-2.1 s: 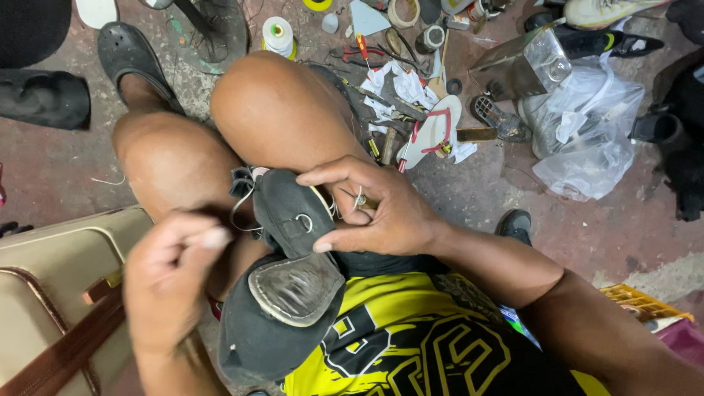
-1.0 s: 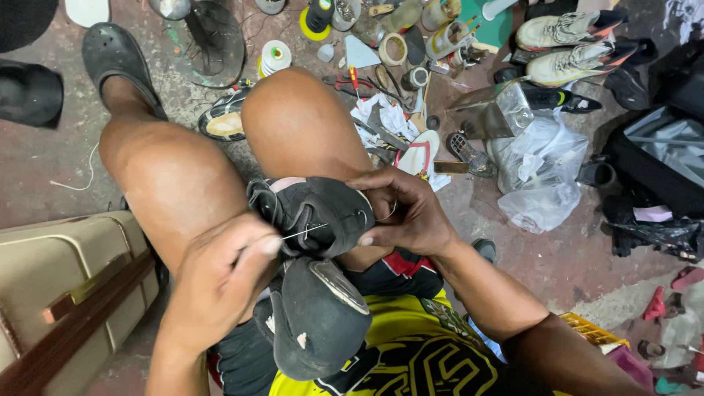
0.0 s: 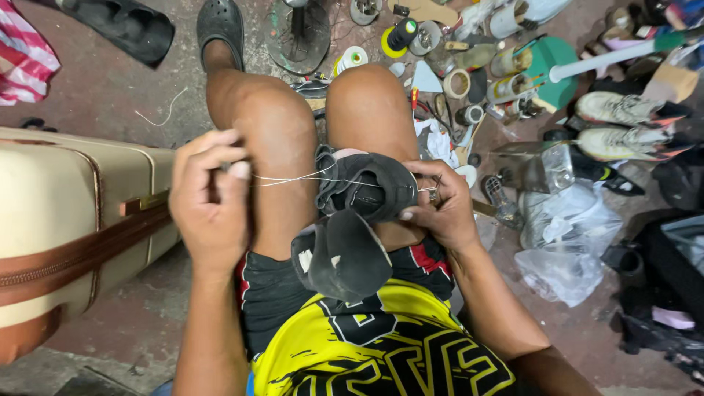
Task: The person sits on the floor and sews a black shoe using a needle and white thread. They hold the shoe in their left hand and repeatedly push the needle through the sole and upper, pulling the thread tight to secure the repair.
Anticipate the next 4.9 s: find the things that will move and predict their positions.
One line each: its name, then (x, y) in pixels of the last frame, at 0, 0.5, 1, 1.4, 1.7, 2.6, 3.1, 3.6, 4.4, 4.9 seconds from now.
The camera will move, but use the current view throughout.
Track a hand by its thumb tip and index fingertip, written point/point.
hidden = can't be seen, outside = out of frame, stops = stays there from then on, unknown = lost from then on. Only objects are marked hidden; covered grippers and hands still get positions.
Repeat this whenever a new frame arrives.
black sneaker with pink logo: (366, 185) (379, 184) (375, 183) (363, 178) (375, 170) (361, 171) (366, 177) (360, 173) (376, 157) (365, 142)
sewing awl needle: (431, 195) (438, 197) (434, 201) (428, 193) (429, 193) (461, 173) (509, 141) (442, 115) (433, 125) (478, 135)
white thread: (297, 179) (337, 180) (255, 166) (344, 151) (369, 161) (476, 135) (530, 121) (487, 55) (496, 102) (587, 104)
left hand: (235, 163)/(230, 153) (324, 177)/(328, 165) (375, 192)/(356, 195) (315, 148)/(308, 129) (343, 187)/(354, 166) (346, 179)/(314, 180) (360, 192)/(369, 182) (368, 189)/(361, 184) (382, 175)/(379, 160) (363, 181)/(350, 145)
right hand: (401, 216)/(408, 167) (411, 212)/(420, 169) (404, 216)/(412, 170) (394, 214)/(403, 165) (393, 210)/(399, 159) (432, 206)/(438, 131) (505, 143)/(490, 165) (433, 114)/(436, 141) (427, 122)/(425, 148) (486, 147)/(459, 172)

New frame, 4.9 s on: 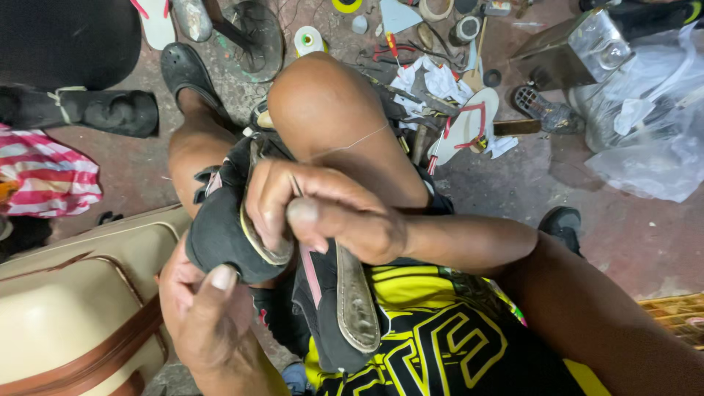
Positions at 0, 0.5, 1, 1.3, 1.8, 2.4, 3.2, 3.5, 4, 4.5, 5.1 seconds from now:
black sneaker with pink logo: (233, 215) (233, 223) (228, 221) (232, 220) (252, 222) (243, 225) (250, 224) (251, 220) (250, 216) (251, 213) (260, 216)
sewing awl needle: (297, 192) (376, 196) (274, 258) (277, 259) (290, 258) (267, 261) hidden hidden hidden hidden (304, 239)
white thread: (352, 143) (290, 194) (311, 168) (311, 168) (311, 168) (311, 168) (311, 168) (311, 168) (311, 168) (311, 168) (202, 215)
left hand: (227, 268)/(232, 215) (207, 297)/(224, 236) (200, 295)/(217, 226) (194, 304)/(227, 240) (270, 263)/(266, 247) (233, 250)/(239, 222) (269, 259)/(260, 240) (275, 253)/(262, 236) (281, 251)/(266, 230) (284, 246)/(267, 227) (285, 249)/(273, 227)
right hand: (302, 207)/(296, 237) (351, 199)/(331, 187) (285, 263)/(252, 262) (300, 260)/(261, 253) (335, 262)/(291, 249) (302, 261)/(263, 257) (328, 276)/(281, 260) (334, 266)/(295, 249) (323, 255)/(296, 244) (328, 261)/(298, 242) (323, 241)/(315, 232)

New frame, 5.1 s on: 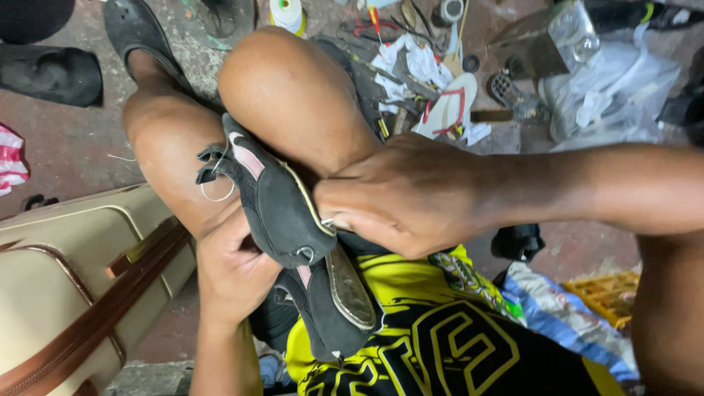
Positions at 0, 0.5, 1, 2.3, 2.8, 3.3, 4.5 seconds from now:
black sneaker with pink logo: (275, 196) (288, 200) (303, 197) (282, 196) (286, 192) (293, 191) (276, 161)
sewing awl needle: (329, 222) (390, 197) (399, 196) (340, 216) hidden hidden (380, 186)
white thread: (215, 192) (194, 257) (171, 205) (199, 170) (206, 165) (218, 167) (392, 183)
left hand: (300, 233)/(285, 208) (166, 263)/(153, 266) (299, 246)/(292, 242) (298, 226)/(299, 221) (294, 231)/(297, 225) (308, 224)/(307, 225) (372, 203)/(363, 191)
right hand: (351, 224)/(342, 214) (373, 210)/(358, 206) (384, 210)/(370, 208) (369, 226)/(346, 208) (374, 222)/(361, 205) (360, 222)/(385, 191) (397, 189)/(416, 180)

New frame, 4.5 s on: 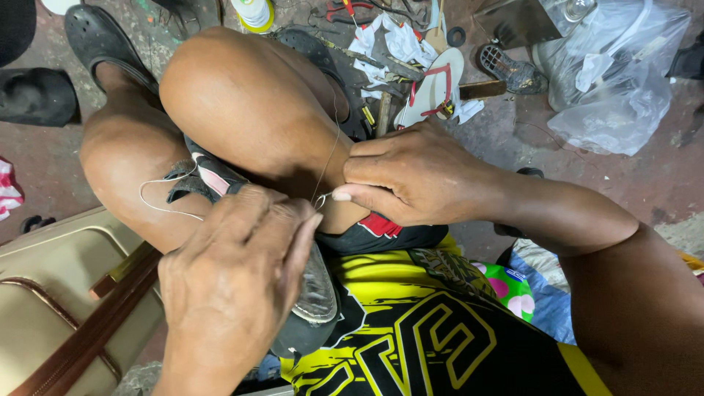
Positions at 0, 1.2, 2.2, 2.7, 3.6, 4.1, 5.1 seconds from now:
black sneaker with pink logo: (220, 181) (210, 182) (210, 182) (210, 182) (239, 202) (241, 204) (248, 197)
sewing awl needle: (330, 196) hidden hidden (347, 224) (323, 207) (354, 208) (348, 158)
white thread: (320, 201) (142, 229) (321, 179) (302, 214) (167, 264) (307, 221) (339, 99)
left hand: (311, 219)/(299, 209) (262, 264)/(263, 204) (338, 285)/(257, 165) (300, 264)/(264, 208) (85, 272)/(93, 316) (257, 238)/(255, 231) (278, 231)/(274, 225)
right hand: (346, 198)/(368, 186) (347, 218)/(349, 213) outside (340, 203)/(320, 184) (294, 252)/(273, 189) (346, 254)/(312, 145) (338, 143)/(348, 167)

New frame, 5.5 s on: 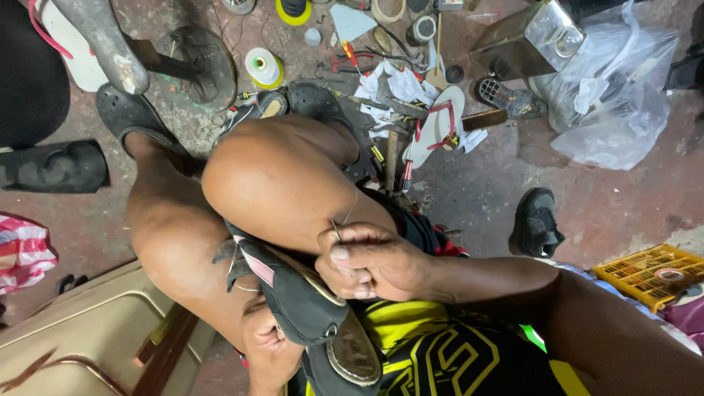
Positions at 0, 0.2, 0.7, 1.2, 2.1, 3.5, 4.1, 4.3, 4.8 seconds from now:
black sneaker with pink logo: (292, 288) (300, 287) (252, 307) (240, 311) (240, 321) (255, 327) (258, 317) (266, 322) (266, 322)
sewing awl needle: (338, 236) (357, 230) (324, 316) (358, 256) (297, 357) hidden (314, 330) (323, 323) (369, 292)
white thread: (352, 207) (356, 202) (324, 244) (299, 281) (307, 262) (307, 262) (307, 262) (217, 378) outside
left hand: (312, 317)/(291, 334) (317, 312)/(283, 328) (241, 357)/(265, 294) (200, 369)/(221, 304) (214, 380)/(232, 306) (300, 330)/(284, 311) (289, 326)/(277, 318) (175, 393)/(195, 379) (205, 377)/(198, 367)
right hand: (339, 255)/(358, 264) (341, 248)/(361, 258) (289, 299)/(302, 315) (365, 257)/(340, 254) (315, 357)/(278, 359) (347, 345)/(315, 334) (335, 332)/(321, 326) (345, 317)/(327, 317) (366, 296)/(352, 297)

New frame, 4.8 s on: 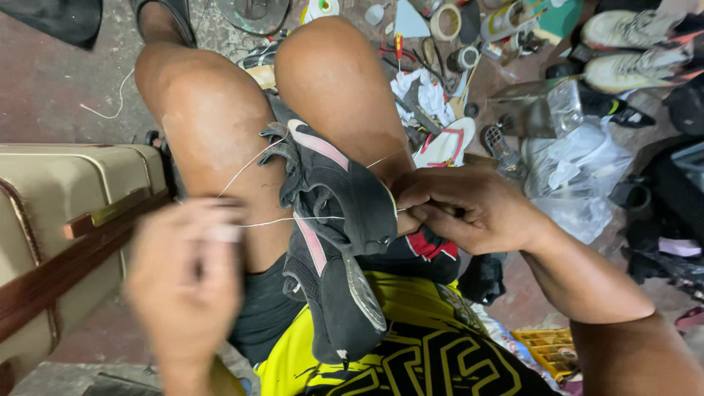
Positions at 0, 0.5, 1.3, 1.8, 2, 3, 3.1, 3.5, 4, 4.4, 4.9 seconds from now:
black sneaker with pink logo: (339, 187) (339, 187) (302, 203) (319, 196) (318, 200) (340, 171) (340, 171) (340, 171) (340, 171) (340, 171) (335, 187)
sewing awl needle: (429, 207) (382, 223) (398, 214) (407, 209) (412, 207) (431, 221) (436, 223) (430, 237) (427, 246) (425, 253) (463, 220)
white thread: (269, 222) (311, 231) (407, 142) (451, 125) (444, 197) (489, 196) (480, 208) (474, 242) (468, 275) (451, 250) (446, 195)
left hand: (224, 224)/(224, 208) (197, 252)/(221, 274) (293, 255)/(296, 253) (323, 241)/(320, 237) (304, 240)/(302, 238) (386, 228)/(391, 193) (392, 236)/(406, 196) (461, 284)/(458, 176) (485, 299)/(463, 178) (454, 277)/(439, 160) (314, 232)/(323, 212)
right hand: (422, 210)/(408, 206) (403, 228)/(388, 218) (420, 268)/(396, 232) (410, 235)/(428, 211) (425, 217)/(453, 196) (412, 243)/(409, 234) (426, 243)/(420, 241) (415, 249)/(405, 223) unknown

